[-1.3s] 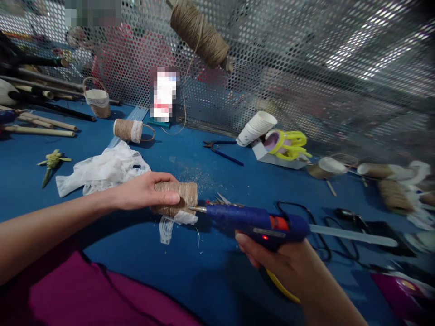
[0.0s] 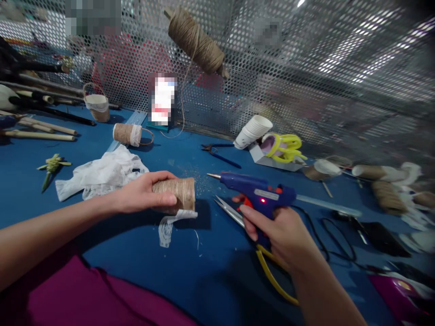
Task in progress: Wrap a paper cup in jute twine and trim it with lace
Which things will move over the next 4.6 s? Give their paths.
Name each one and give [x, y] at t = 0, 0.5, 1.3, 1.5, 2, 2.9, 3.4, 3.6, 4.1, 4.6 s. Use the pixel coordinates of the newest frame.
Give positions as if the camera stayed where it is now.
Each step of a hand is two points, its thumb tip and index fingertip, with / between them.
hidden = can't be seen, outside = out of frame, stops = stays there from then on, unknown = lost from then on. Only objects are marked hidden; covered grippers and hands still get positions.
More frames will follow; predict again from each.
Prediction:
twine-wrapped paper cup: [176, 195] [175, 192] [178, 199] [180, 201] [200, 193] [200, 187] [186, 210] [184, 219] [181, 233] [178, 238]
blue hot glue gun: [256, 191] [232, 179] [231, 185] stops
white lace strip: [171, 222] [179, 213] [183, 218] [187, 218] [199, 214] [190, 199] [188, 204] [187, 207] [188, 217] [187, 223]
left hand: [182, 199]/[182, 188] [178, 179]/[180, 190] [181, 183]/[186, 194] [179, 181]/[195, 195] [192, 230]/[189, 217] [190, 230]/[188, 193] [179, 193]/[172, 199] [180, 194]/[171, 200] [179, 197]/[171, 201] [180, 201]/[171, 204]
right hand: [237, 203]/[235, 207] [232, 182]/[238, 195] [197, 216]/[193, 216] [200, 211]/[199, 214] [215, 198]/[213, 198] [209, 202]/[209, 203] [201, 215]/[201, 222] [200, 221]/[201, 226] [202, 234]/[201, 238] [199, 242]/[197, 245]

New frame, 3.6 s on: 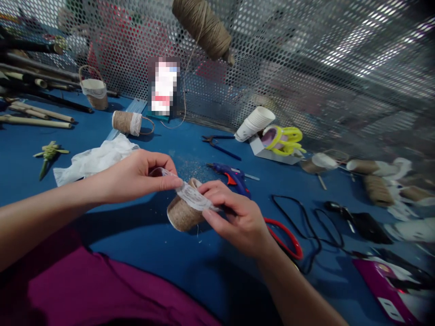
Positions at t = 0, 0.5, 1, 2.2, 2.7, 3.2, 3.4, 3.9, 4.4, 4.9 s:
twine-wrapped paper cup: [186, 206] [184, 220] [181, 224] [187, 201] [181, 187] [178, 189] [178, 189] [180, 191] [182, 196] [184, 199]
white lace strip: [190, 195] [191, 205] [190, 211] [198, 185] [193, 184] [192, 184] [191, 184] [193, 188] [195, 197] [195, 196]
left hand: [184, 182]/[174, 188] [182, 186]/[174, 190] [183, 189]/[173, 192] [189, 185]/[174, 194] [193, 194]/[186, 183] [193, 190]/[182, 189] [192, 191]/[181, 189] [193, 202]/[179, 192] [194, 216]/[182, 190] [196, 224]/[187, 189]
right hand: [203, 209]/[203, 213] [204, 220]/[203, 224] [202, 228]/[200, 230] [206, 202]/[204, 202] [197, 204]/[197, 179] [204, 203]/[195, 197] [202, 204]/[195, 196] [203, 202]/[194, 195] [207, 193]/[202, 186] [193, 201]/[189, 201]

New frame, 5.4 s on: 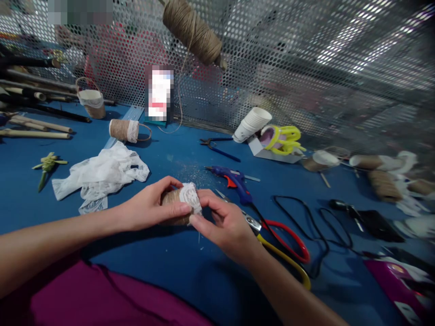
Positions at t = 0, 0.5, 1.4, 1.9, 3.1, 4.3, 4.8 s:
twine-wrapped paper cup: [179, 203] [182, 208] [183, 224] [182, 221] [179, 204] [177, 183] [176, 181]
white lace strip: [190, 198] [194, 208] [198, 214] [201, 211] [190, 199] [194, 198] [192, 192]
left hand: [191, 207]/[185, 192] [191, 235]/[189, 195] [192, 253]/[190, 207] [190, 250]/[190, 203] [188, 230]/[190, 176] [184, 202]/[181, 163] [179, 176]/[182, 175]
right hand: [192, 216]/[190, 216] [200, 192]/[197, 202] [198, 193]/[201, 193] [208, 188]/[209, 189] [191, 207]/[193, 214] [204, 200]/[207, 194] [219, 183]/[217, 183]

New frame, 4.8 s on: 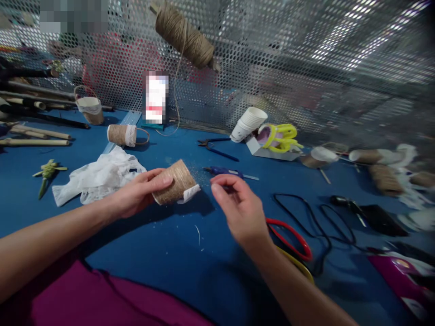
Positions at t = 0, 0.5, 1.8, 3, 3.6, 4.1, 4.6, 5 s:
blue hot glue gun: [230, 174] [232, 175] [243, 211] [241, 209] [240, 214] [240, 211] [240, 209] [239, 206]
white lace strip: [190, 193] [183, 204] [174, 211] stops
left hand: [176, 177]/[180, 177] [177, 178]/[175, 180] [179, 184]/[172, 179] [177, 181]/[173, 182] stops
right hand: [216, 183]/[214, 183] [235, 187]/[236, 183] [226, 220]/[233, 228] [225, 218]/[236, 233] [223, 220]/[226, 222] unknown

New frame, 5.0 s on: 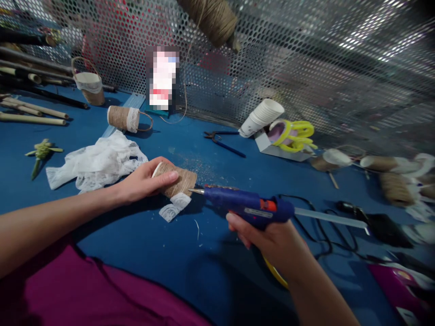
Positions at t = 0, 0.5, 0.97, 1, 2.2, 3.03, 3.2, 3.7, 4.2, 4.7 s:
blue hot glue gun: [247, 206] [249, 199] [252, 195] [253, 195] [260, 204] [261, 197] [254, 197] [248, 205] [252, 201] [248, 208]
left hand: [181, 173]/[176, 174] [181, 180]/[178, 172] [182, 186]/[180, 172] [182, 187]/[180, 172] [181, 187]/[179, 170] [180, 190]/[180, 171] [181, 190]/[180, 171] [181, 183]/[179, 171] [180, 188]/[181, 170] [181, 181]/[179, 171]
right hand: [227, 213]/[233, 230] [229, 209]/[236, 228] [231, 204]/[238, 223] [232, 202]/[239, 221] [237, 213]/[249, 237] [237, 205]/[250, 231] [233, 202]/[243, 225] [228, 215]/[238, 239] [229, 209]/[236, 229] [227, 218]/[235, 234]

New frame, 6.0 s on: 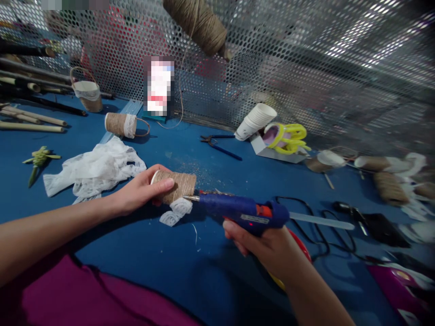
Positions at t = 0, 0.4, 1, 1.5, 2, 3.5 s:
twine-wrapped paper cup: [174, 187] [176, 190] [175, 184] [175, 180] [175, 180] [190, 197]
blue hot glue gun: [243, 213] [246, 206] [260, 190] [244, 172] [246, 182] [246, 182]
white lace strip: [176, 211] [175, 215] [179, 213] [185, 191] [187, 190] [199, 188]
left hand: [176, 180]/[173, 180] [177, 192]/[173, 178] [177, 189]/[173, 172] [172, 170]/[171, 176] [172, 169]/[178, 177] [177, 210]/[190, 210]
right hand: [222, 223]/[231, 238] [225, 216]/[229, 234] [237, 198]/[233, 198] [237, 174]/[243, 186] [220, 192]/[210, 173] [196, 197]/[194, 189]

